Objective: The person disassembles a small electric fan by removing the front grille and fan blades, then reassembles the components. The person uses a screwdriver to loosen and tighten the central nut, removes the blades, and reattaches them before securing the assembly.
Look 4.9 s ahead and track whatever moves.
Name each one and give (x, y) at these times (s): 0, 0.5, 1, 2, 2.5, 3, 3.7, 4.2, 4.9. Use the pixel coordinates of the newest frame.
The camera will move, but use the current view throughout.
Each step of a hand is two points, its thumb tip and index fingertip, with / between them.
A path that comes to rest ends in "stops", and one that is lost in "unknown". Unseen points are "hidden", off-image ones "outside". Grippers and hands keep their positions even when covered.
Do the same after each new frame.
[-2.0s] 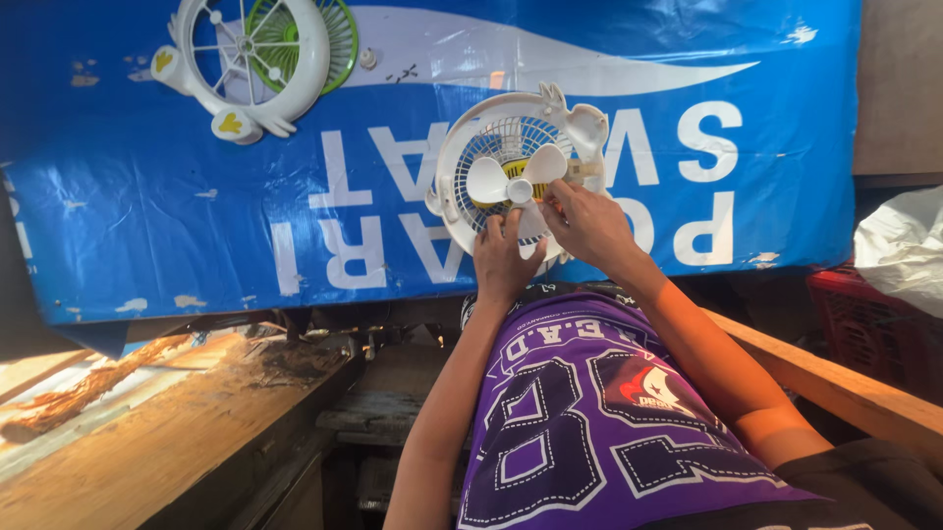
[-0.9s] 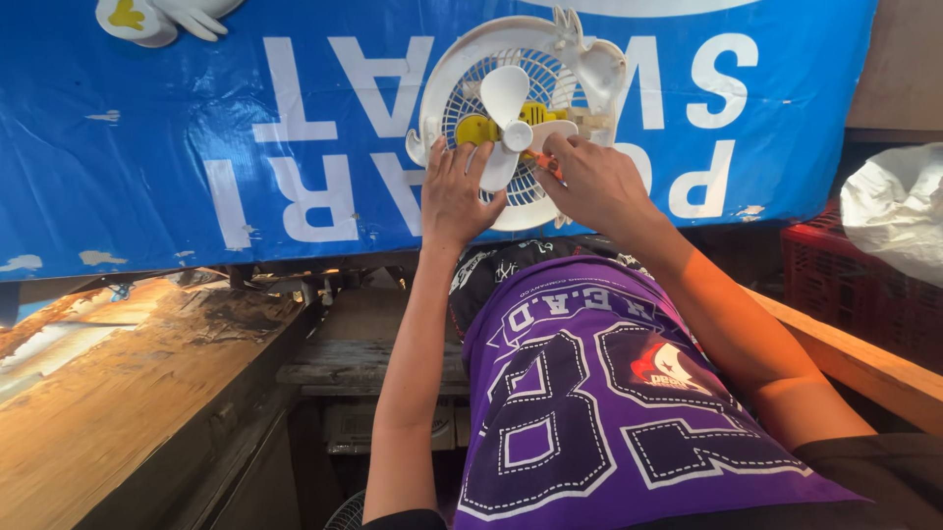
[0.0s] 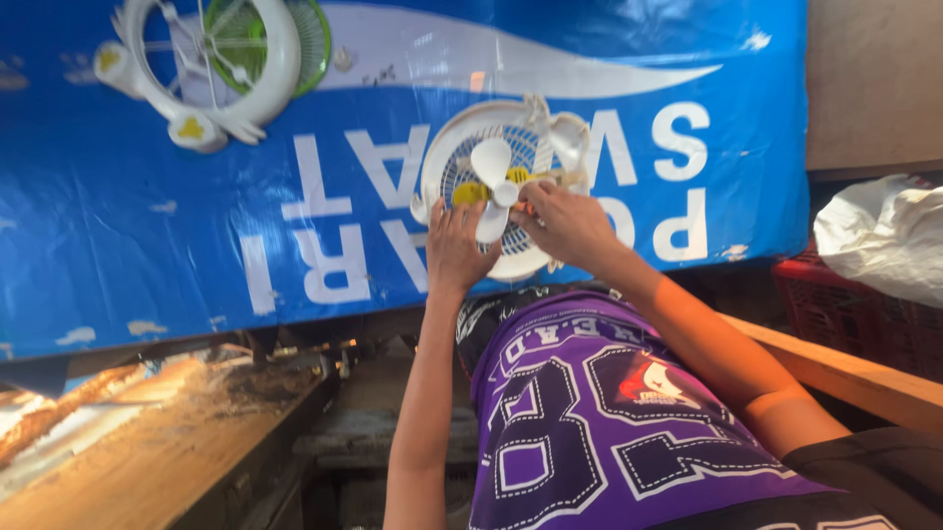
white three-blade fan propeller: (505, 193) (493, 196) (493, 194) (491, 196) (488, 197) (490, 201) (484, 196) stops
left hand: (498, 242)/(483, 203) (485, 243)/(470, 206) (486, 242)/(472, 204) (485, 243)/(469, 204) (482, 244)/(467, 204) (498, 225)/(453, 189) (488, 198)/(460, 183) (496, 182)/(470, 186) (486, 192)/(468, 184)

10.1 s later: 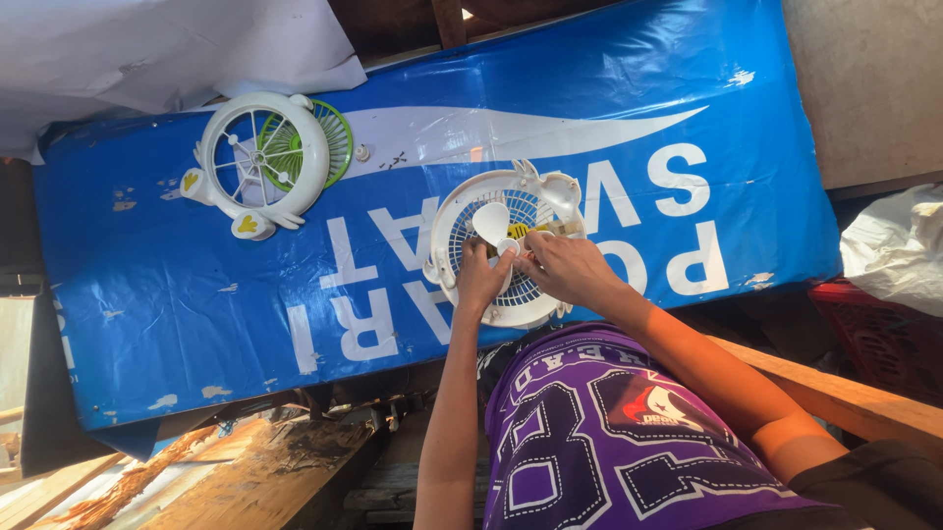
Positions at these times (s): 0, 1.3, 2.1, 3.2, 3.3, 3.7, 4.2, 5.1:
left hand: (512, 251)/(489, 243) (515, 276)/(524, 249) (524, 279)/(530, 255) (518, 279)/(523, 249) (518, 276)/(527, 249) (523, 273)/(527, 247) (522, 270)/(523, 246) (517, 276)/(521, 246)
right hand: (521, 262)/(541, 257) (529, 272)/(526, 240) (531, 269)/(529, 246) stops

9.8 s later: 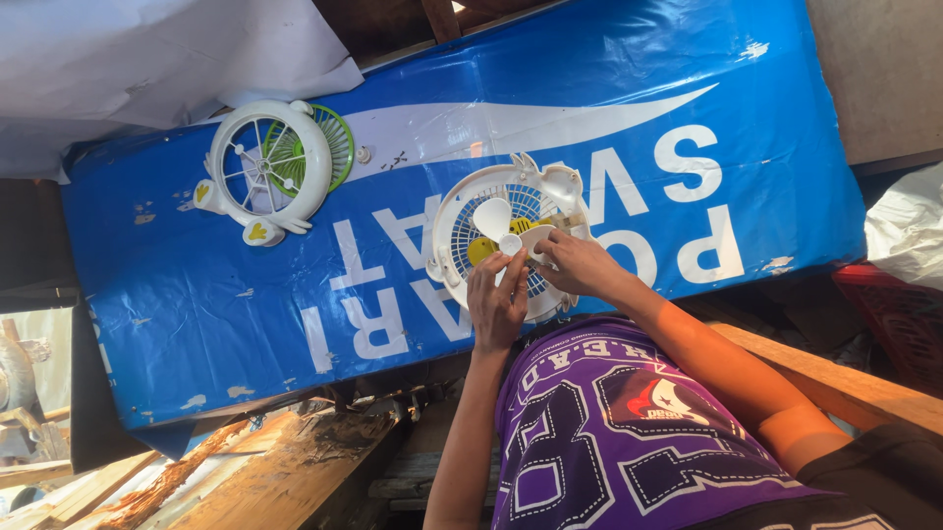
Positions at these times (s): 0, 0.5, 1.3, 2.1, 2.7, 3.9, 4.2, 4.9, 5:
left hand: (525, 271)/(524, 249) (527, 271)/(527, 249) (526, 270)/(521, 247) (519, 281)/(508, 259) (519, 274)/(510, 262) (522, 277)/(508, 247) stops
right hand: (538, 269)/(539, 251) (539, 271)/(538, 250) (530, 255)/(533, 248) (515, 282)/(512, 259) (514, 276)/(520, 268) (523, 266)/(534, 261) (524, 262)/(535, 257) (522, 262)/(534, 253) (523, 261)/(536, 261)

